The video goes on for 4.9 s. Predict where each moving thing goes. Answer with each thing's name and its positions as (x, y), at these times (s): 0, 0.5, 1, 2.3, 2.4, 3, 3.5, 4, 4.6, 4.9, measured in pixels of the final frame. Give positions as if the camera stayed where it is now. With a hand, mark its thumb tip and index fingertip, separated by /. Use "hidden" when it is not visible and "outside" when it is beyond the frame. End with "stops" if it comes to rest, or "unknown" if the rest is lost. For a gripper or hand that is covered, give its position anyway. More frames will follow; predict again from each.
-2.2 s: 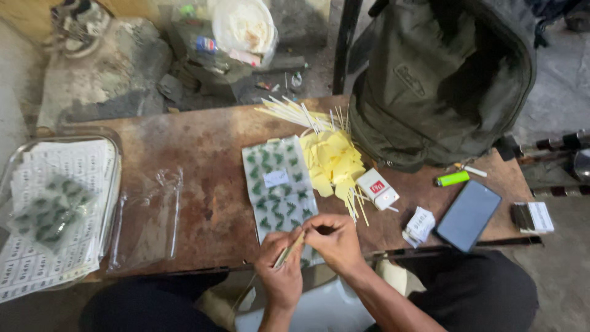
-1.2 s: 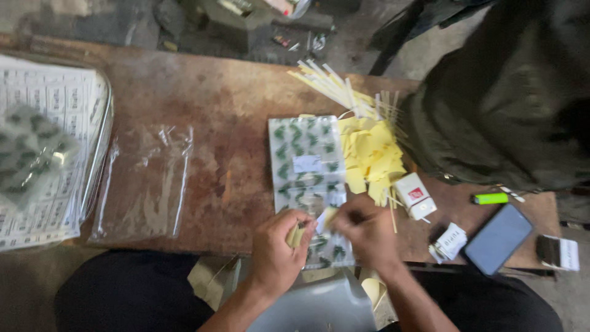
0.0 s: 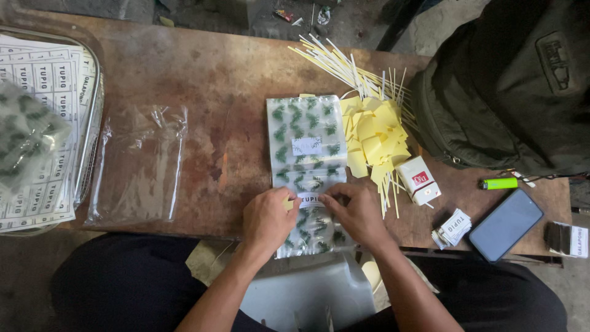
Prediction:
stack of white TUPIG labels: (289, 205) (283, 204) (265, 211) (284, 210) (285, 211) (287, 211) (293, 220) (298, 216) (302, 215) (283, 209)
white TUPIG sticker: hidden hidden hidden hidden hidden (302, 203) (315, 212) (320, 213) (328, 214) (309, 206)
leaf-print plastic bag: (311, 208) (311, 208) (309, 211) (303, 139) stops
left hand: (301, 201)/(294, 199) (295, 204)/(288, 198) (279, 217)/(274, 210) (295, 195)/(302, 191) (298, 196)/(305, 193) (315, 210)/(317, 208) (322, 216)/(322, 205) (319, 208)/(316, 204) (316, 209)/(313, 208) (304, 206)/(290, 205)
right hand: (321, 200)/(324, 199) (320, 192)/(331, 193) (320, 191)/(328, 187) (307, 219)/(305, 213) (306, 221)/(305, 213) (321, 210)/(316, 209) (327, 208)/(323, 208) (327, 209)/(327, 211) (325, 220)/(330, 210) (323, 207)/(325, 206)

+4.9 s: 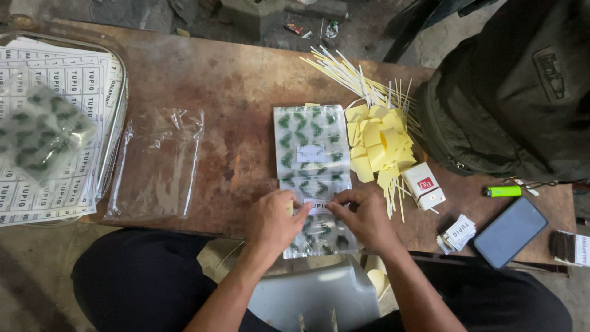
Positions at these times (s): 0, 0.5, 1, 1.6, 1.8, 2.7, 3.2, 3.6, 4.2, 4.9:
stack of white TUPIG labels: (290, 208) (297, 204) (269, 190) (287, 204) (290, 206) (290, 208) (300, 216) (297, 208) (295, 204) (302, 210)
white TUPIG sticker: hidden hidden hidden (300, 192) (302, 194) (298, 201) (312, 210) (309, 202) (306, 197) (321, 209)
leaf-print plastic bag: (317, 213) (317, 213) (313, 182) (310, 142) stops
left hand: (311, 205)/(298, 205) (304, 208)/(295, 211) (288, 187)/(286, 185) (298, 193)/(297, 186) (299, 197)/(303, 183) (311, 206)/(306, 203) (330, 215)/(326, 211) (325, 209)/(317, 206) (312, 202)/(315, 200) (318, 208)/(316, 206)
right hand: (329, 207)/(331, 206) (323, 199)/(329, 197) (299, 239)/(310, 246) (323, 208)/(318, 200) (322, 211)/(318, 205) (319, 213)/(315, 212) (330, 213)/(325, 213) (330, 215)/(330, 218) (315, 219)/(315, 219) (336, 212)/(336, 215)

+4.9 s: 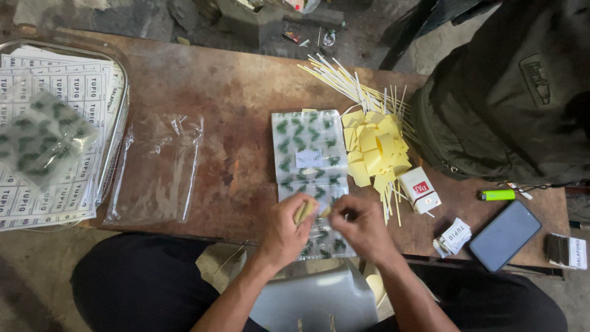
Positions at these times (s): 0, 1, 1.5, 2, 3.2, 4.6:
stack of white TUPIG labels: (303, 212) (300, 209) (286, 217) (268, 195) (308, 224) (305, 217)
white TUPIG sticker: hidden hidden hidden hidden (324, 210) (335, 222)
leaf-print plastic bag: (313, 216) (313, 216) (318, 215) (311, 143) stops
left hand: (319, 210)/(318, 208) (311, 208)/(300, 211) (287, 218)/(291, 218) (265, 180)/(281, 175) (329, 217)/(331, 209) (323, 213)/(320, 215)
right hand: (337, 214)/(336, 217) (328, 208)/(333, 206) (328, 203)/(339, 200) (323, 205)/(328, 186) (331, 212)/(329, 209) (328, 222)/(330, 215)

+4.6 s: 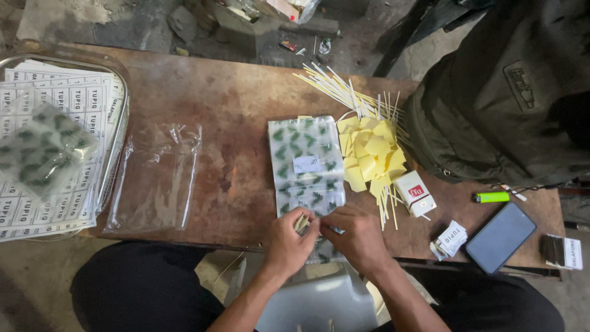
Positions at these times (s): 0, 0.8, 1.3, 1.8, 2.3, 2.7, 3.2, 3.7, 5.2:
stack of white TUPIG labels: (301, 223) (282, 224) (244, 197) (288, 221) (295, 222) (301, 222) (284, 213) (298, 220) (293, 213)
white TUPIG sticker: (330, 228) (309, 213) hidden hidden hidden hidden hidden hidden hidden
white TUPIG sticker: hidden hidden hidden (295, 199) (306, 204) (316, 214) (315, 203) (322, 218) (309, 211)
leaf-print plastic bag: (311, 217) (309, 222) (305, 151) stops
left hand: (318, 220)/(315, 221) (296, 228)/(295, 216) (255, 175)/(254, 165) (299, 207)/(301, 207) (313, 212)/(313, 213) (327, 219)/(324, 223) (312, 210)/(300, 199) (324, 218)/(315, 208) (300, 215)/(289, 215)
right hand: (323, 228)/(325, 221) (322, 204)/(334, 201) (313, 219)/(313, 210) (317, 222)/(311, 215) (320, 220)/(317, 219) (330, 218)/(326, 219) (331, 212)/(330, 217) (333, 214)/(330, 216) (320, 207)/(327, 206)

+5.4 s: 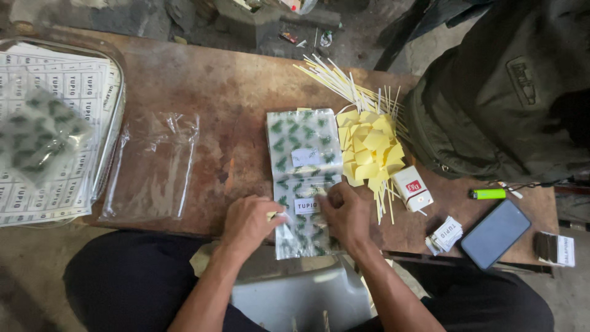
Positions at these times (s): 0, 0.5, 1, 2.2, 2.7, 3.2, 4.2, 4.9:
stack of white TUPIG labels: (273, 216) (240, 196) (279, 214) hidden hidden hidden (281, 221) (279, 196)
white TUPIG sticker: hidden hidden (289, 203) hidden hidden hidden (313, 205) hidden
leaf-print plastic bag: (309, 215) (302, 144) (307, 138) (307, 138) (307, 138) (307, 138) (307, 138) hidden
leaf-print plastic bag: hidden (306, 218) (306, 218) hidden hidden hidden (316, 214) (305, 144)
left hand: (286, 224)/(282, 211) (246, 174)/(247, 161) (287, 198)/(287, 197) unknown
right hand: (318, 200)/(329, 202) (310, 201)/(317, 178) (306, 214)/(301, 210) unknown

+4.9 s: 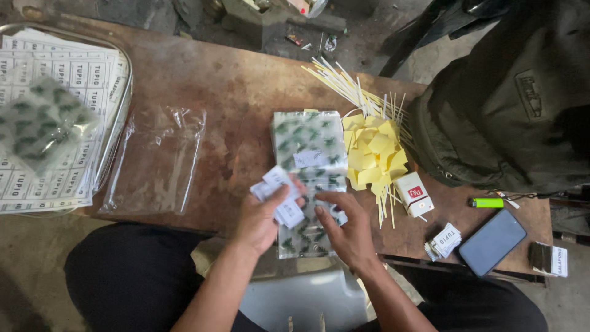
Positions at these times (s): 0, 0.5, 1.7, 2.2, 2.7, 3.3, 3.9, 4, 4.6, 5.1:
stack of white TUPIG labels: (278, 196) (290, 217) (298, 221) (307, 219) (301, 212) (295, 212) (290, 213) (281, 217) (264, 198) (294, 219)
white TUPIG sticker: hidden (306, 201) (319, 204) (322, 219) (320, 212) (313, 212) (311, 206) (311, 206) hidden hidden
leaf-print plastic bag: (312, 217) (312, 217) (312, 217) (312, 217) (312, 217) (312, 217) (312, 217) (315, 214) (306, 144) (306, 144)
left hand: (283, 192)/(289, 183) (309, 210)/(308, 205) (323, 215)/(318, 209) (321, 215)/(318, 212) (312, 208)/(309, 209) (307, 212)/(294, 215) (299, 217)/(295, 207) (294, 221)/(291, 211) (267, 186)/(272, 174) (301, 205)/(307, 203)
right hand: (317, 211)/(318, 197) (319, 217)/(317, 214) (334, 211)/(334, 213) (327, 219)/(328, 222) (339, 214)/(339, 208) (325, 218)/(331, 219) (320, 201)/(332, 202) (323, 199)/(336, 200) (314, 204)/(317, 188) (316, 212)/(310, 211)

